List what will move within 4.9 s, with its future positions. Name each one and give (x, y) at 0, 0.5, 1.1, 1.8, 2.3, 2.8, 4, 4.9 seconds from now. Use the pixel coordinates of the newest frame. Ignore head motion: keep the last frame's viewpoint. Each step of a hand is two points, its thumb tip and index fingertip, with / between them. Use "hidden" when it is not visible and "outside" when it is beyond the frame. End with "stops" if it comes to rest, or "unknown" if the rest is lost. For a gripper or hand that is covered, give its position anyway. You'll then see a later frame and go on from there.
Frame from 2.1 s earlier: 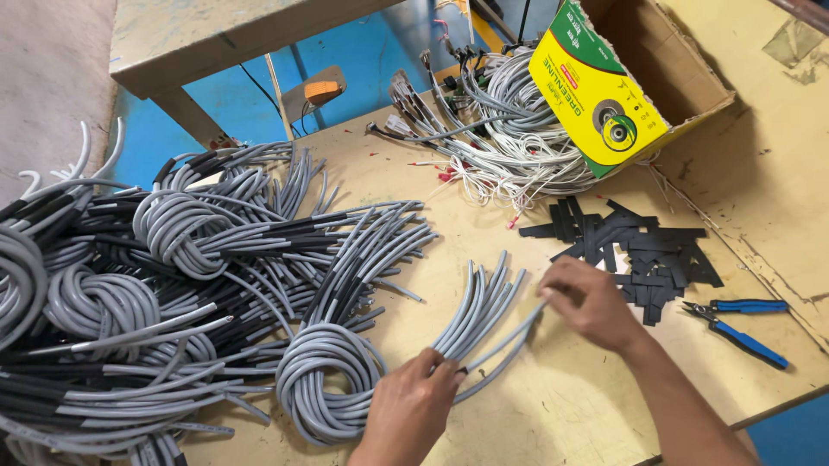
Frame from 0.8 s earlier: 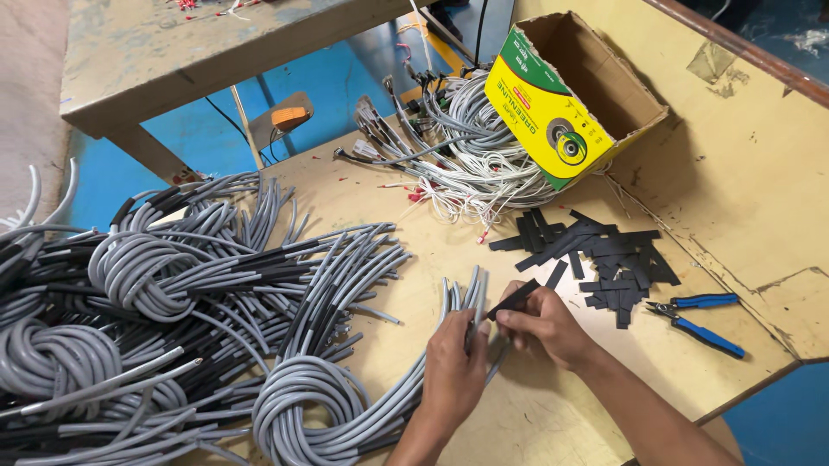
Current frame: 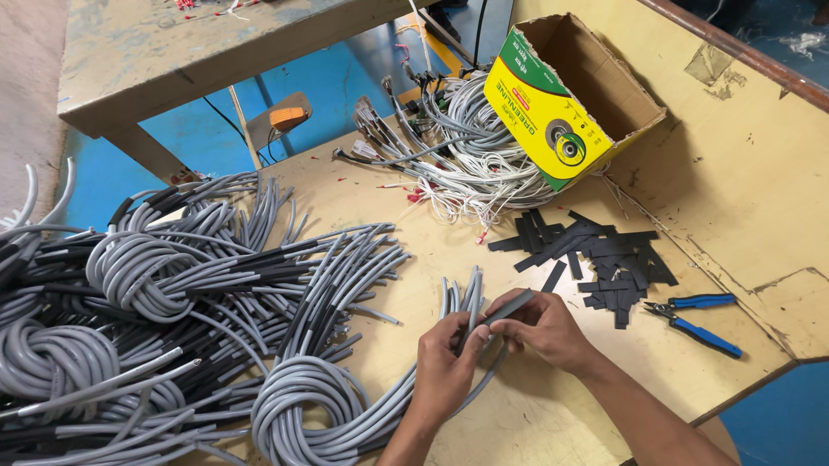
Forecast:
black heat-shrink sleeve: (508, 307) (494, 325) (506, 321) (511, 312) (509, 306) (509, 314) stops
right hand: (495, 327)/(492, 317) (498, 341)/(512, 350) (494, 338)/(490, 322) (500, 330)/(496, 317) (504, 323)/(498, 313) (505, 329)/(498, 320) (505, 332)/(499, 321) (500, 339)/(494, 326)

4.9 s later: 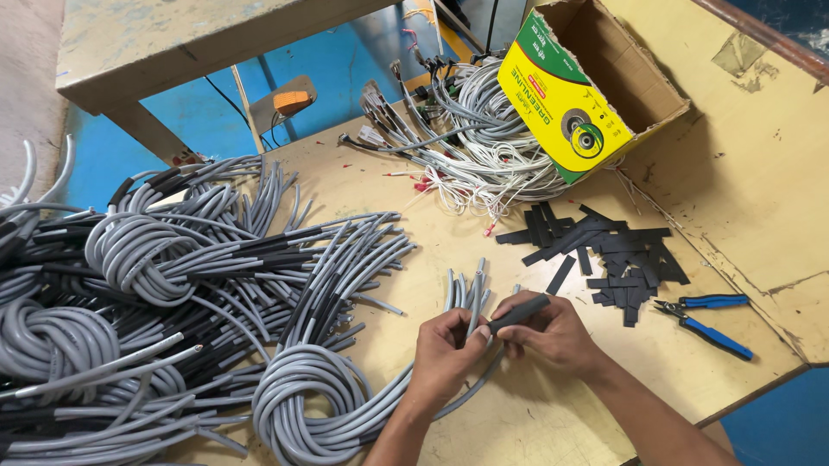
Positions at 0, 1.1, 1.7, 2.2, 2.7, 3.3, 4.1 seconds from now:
black heat-shrink sleeve: (518, 313) (497, 326) (495, 326) (499, 319) (496, 322) (497, 323) (502, 330)
left hand: (486, 329)/(487, 333) (489, 332)/(492, 309) (494, 333)/(495, 323) (494, 331)/(492, 312) (493, 331)/(493, 317) (497, 335)/(496, 320) (501, 344)/(498, 343)
right hand: (504, 333)/(498, 320) (501, 326)/(481, 333) (500, 333)/(482, 340) (502, 324)/(503, 305) (500, 323)/(499, 312) (502, 328)/(505, 318) (514, 343)/(512, 340)

